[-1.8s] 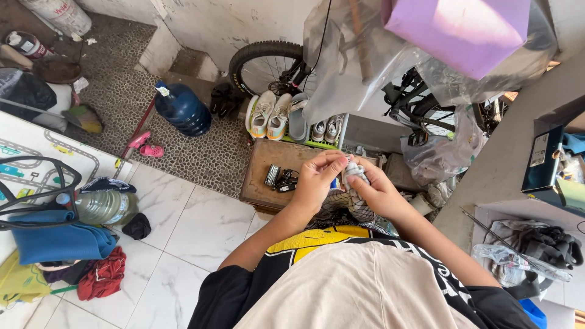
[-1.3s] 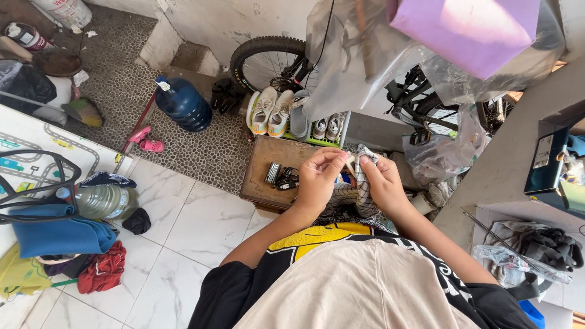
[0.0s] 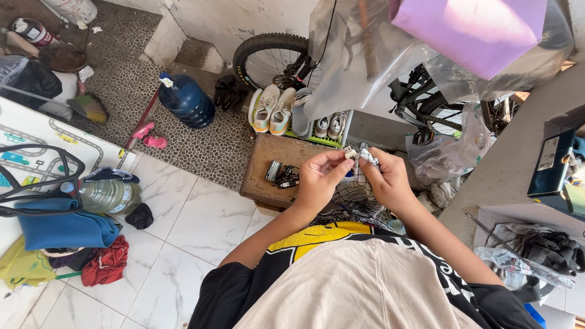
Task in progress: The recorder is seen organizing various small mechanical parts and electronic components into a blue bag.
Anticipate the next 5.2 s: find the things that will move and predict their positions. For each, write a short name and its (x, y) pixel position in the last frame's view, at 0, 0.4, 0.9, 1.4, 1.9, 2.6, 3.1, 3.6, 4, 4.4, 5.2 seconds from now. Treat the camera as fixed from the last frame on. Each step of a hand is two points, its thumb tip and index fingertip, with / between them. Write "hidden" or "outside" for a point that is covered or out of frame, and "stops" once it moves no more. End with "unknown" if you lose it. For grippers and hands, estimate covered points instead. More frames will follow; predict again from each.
checkered cloth rag: (360, 181) (351, 185) (360, 181) (475, 199) (399, 185) hidden hidden hidden (407, 216) (403, 211) (395, 200)
blue fabric bag with patterned lining: (350, 173) (350, 173) (350, 173) (350, 173) (374, 180) (372, 186) (376, 186) (377, 187) (376, 189) (373, 191) (371, 179)
small silver slotted metal part: (350, 154) (334, 149) (301, 181) (299, 181) stops
left hand: (347, 163)/(348, 154) (330, 154)/(330, 146) (302, 185)/(301, 179) (310, 182)/(309, 176) (355, 190)/(364, 183) (352, 194)/(365, 178) (358, 188)/(364, 178) (360, 192)/(369, 175) (364, 195)/(370, 175) (362, 195)/(368, 176) (361, 186)/(360, 166)
right hand: (361, 160)/(360, 161) (351, 165)/(350, 157) (366, 160)/(366, 159) (565, 229)/(548, 214) (372, 195)/(374, 189) (380, 208)/(383, 205) (392, 199)/(389, 199) (386, 199)/(389, 200) (385, 197)/(387, 198) (381, 200)/(382, 200) (394, 187)/(396, 185)

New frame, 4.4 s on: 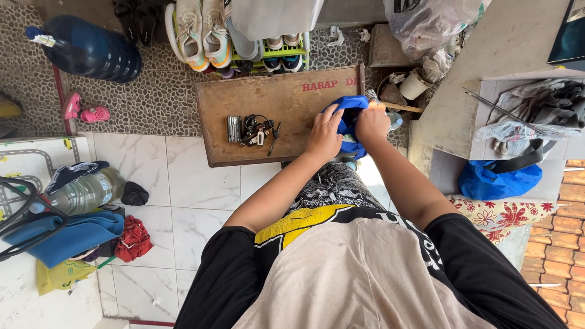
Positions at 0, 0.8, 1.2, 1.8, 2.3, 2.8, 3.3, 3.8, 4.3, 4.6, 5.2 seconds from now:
checkered cloth rag: (391, 136) (379, 141) (385, 152) (392, 164) (367, 165) (378, 159) (370, 158) (365, 163) (372, 157) (362, 161) (367, 175)
blue fabric bag with patterned lining: (351, 124) (349, 143) outside stops
dark metal lever part with round end: hidden (367, 116) (366, 124) (366, 130) (354, 133) (377, 134) (368, 131) (357, 140) (351, 134) (341, 123) (353, 143)
left hand: (339, 135)/(341, 108) (333, 134)/(327, 106) (369, 140)/(369, 126) (369, 148)/(374, 134) (356, 145)/(358, 129) (366, 160)/(361, 127) (358, 147)/(358, 139) (361, 149)/(359, 127) (355, 145)/(358, 125) (345, 137)/(349, 122) (357, 143)/(358, 130)
right hand: (364, 120)/(365, 119) (375, 124)/(377, 121) (374, 134)/(374, 130) (435, 154)/(424, 118) (364, 167)/(362, 135) (390, 145)/(378, 125) (387, 138)/(381, 116) (372, 154)/(353, 135) (381, 148)/(363, 121) (394, 139)/(387, 127) (387, 147)/(378, 133)

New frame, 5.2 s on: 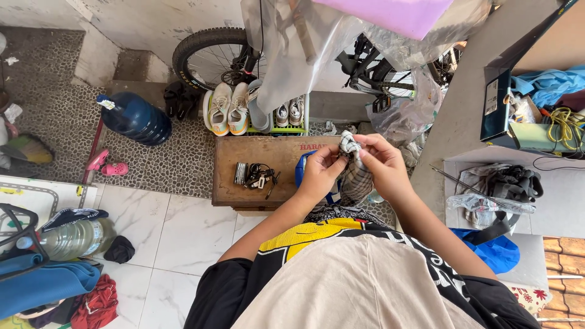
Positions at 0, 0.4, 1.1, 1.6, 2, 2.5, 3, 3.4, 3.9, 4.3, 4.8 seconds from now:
checkered cloth rag: (354, 170) (351, 171) (343, 173) (341, 170) (338, 172) (335, 165) (340, 149) (290, 173) (337, 160) (391, 157) (370, 172)
blue fabric bag with patterned lining: (303, 168) (303, 168) (303, 168) (303, 168) (303, 168) (303, 168) (303, 168) (303, 168) (303, 168) (303, 168) (328, 159)
dark metal lever part with round end: (344, 154) (344, 158) (343, 157) (341, 155) (336, 157) (326, 148) (305, 156) (286, 150) hidden hidden hidden
left hand: (346, 159)/(347, 151) (348, 169)/(350, 150) (336, 160)/(340, 154) (332, 157)/(336, 152) (328, 159)/(331, 155) (325, 159)/(322, 146) (294, 156)/(305, 155) (274, 159)/(281, 156) (261, 176)/(264, 174) (278, 181)/(274, 177) (325, 179)/(325, 172)
right hand: (365, 148)/(359, 139) (353, 158)/(354, 147) (349, 152)/(343, 142) (352, 140)/(345, 143) (341, 146)/(339, 147) (334, 143)/(338, 145) (360, 124)/(353, 117) (291, 173)/(282, 155) (347, 133)/(346, 128) (421, 133)/(421, 129) (354, 191)/(340, 176)

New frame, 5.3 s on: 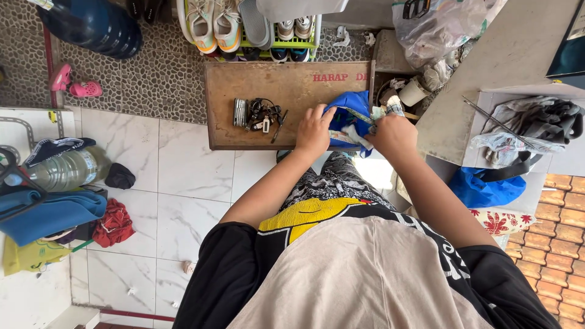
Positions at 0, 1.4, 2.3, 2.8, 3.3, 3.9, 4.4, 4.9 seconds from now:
checkered cloth rag: (394, 106) (373, 121) (378, 121) (380, 121) (378, 123) (382, 125) stops
left hand: (322, 124)/(333, 107) (340, 122)/(346, 98) (322, 116)/(335, 101) (334, 124)/(332, 99) (322, 122)/(332, 101) (321, 118)/(329, 101) (324, 115)/(325, 112) (332, 118)/(328, 113)
right hand: (365, 137)/(382, 135) (358, 141)/(341, 126) (351, 120)/(364, 119) (355, 134)/(351, 120) (346, 132)/(349, 122) (354, 132)/(352, 128) (349, 128)/(353, 122) (347, 129)/(350, 122)

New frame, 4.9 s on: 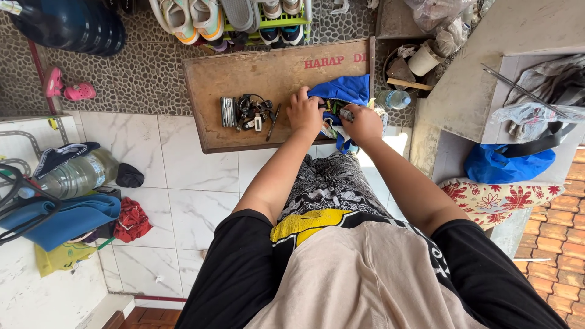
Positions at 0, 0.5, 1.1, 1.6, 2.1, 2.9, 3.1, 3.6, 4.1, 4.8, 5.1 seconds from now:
checkered cloth rag: (380, 114) (361, 123) (347, 144) (338, 149) (338, 160) (335, 147) (342, 143) (355, 152) (365, 156) stops
blue fabric bag with patterned lining: (340, 104) (335, 110) (356, 104) stops
tiny dark metal part: hidden (310, 119) (340, 134) (343, 128) (329, 131) (324, 109) (330, 107) (346, 108) (363, 114) (368, 117) (358, 121)
left hand: (324, 110)/(320, 104) (322, 120)/(316, 115) (343, 142)/(339, 138) (338, 133)/(340, 131) (326, 131)/(331, 137) (319, 109)/(326, 108) (324, 105)/(330, 103) (340, 106)/(342, 101) (357, 115)/(359, 109) (360, 120)/(365, 114) (352, 124)/(355, 117)
right hand: (341, 120)/(344, 112) (364, 113)/(357, 100) (346, 137)/(342, 130) (344, 133)/(337, 124) (334, 138)/(335, 124) (334, 120)/(336, 112) (338, 118)/(341, 110) (351, 129)/(357, 115) (373, 128)/(366, 121) (378, 126)/(369, 119) (368, 127)/(362, 123)

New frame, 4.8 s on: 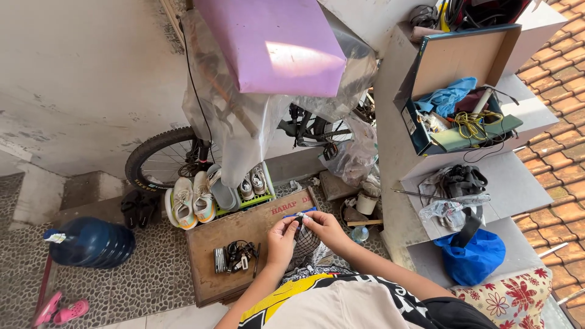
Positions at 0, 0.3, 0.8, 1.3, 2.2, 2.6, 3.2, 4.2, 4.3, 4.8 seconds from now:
checkered cloth rag: (305, 240) (306, 245) (294, 261) (307, 243) (293, 263) (308, 267) (312, 269) (330, 252) (330, 252) (318, 273)
blue fabric bag with patterned lining: (305, 213) (305, 213) (305, 213) (305, 213) (284, 232) (286, 234) (290, 237) (289, 235) (289, 234) (291, 243)
tiny dark metal part: (299, 218) (296, 224) (275, 244) hidden hidden hidden hidden hidden hidden hidden
left hand: (296, 222)/(299, 219) (293, 228)/(294, 224) (274, 243)/(277, 242) (243, 260)/(239, 261) (270, 247)/(271, 249) (268, 246)/(271, 242) (275, 254)/(274, 254) (278, 255)/(275, 252) (279, 253)/(276, 252) (257, 260)/(254, 262)
right hand: (305, 219)/(300, 219) (301, 224)/(299, 225) (284, 237)/(285, 230) (314, 200)/(314, 201) (296, 257)/(271, 249) (305, 260)/(295, 255) (296, 250)/(301, 249) (298, 253)/(297, 252) (298, 254)/(297, 253) (304, 252)/(302, 250)

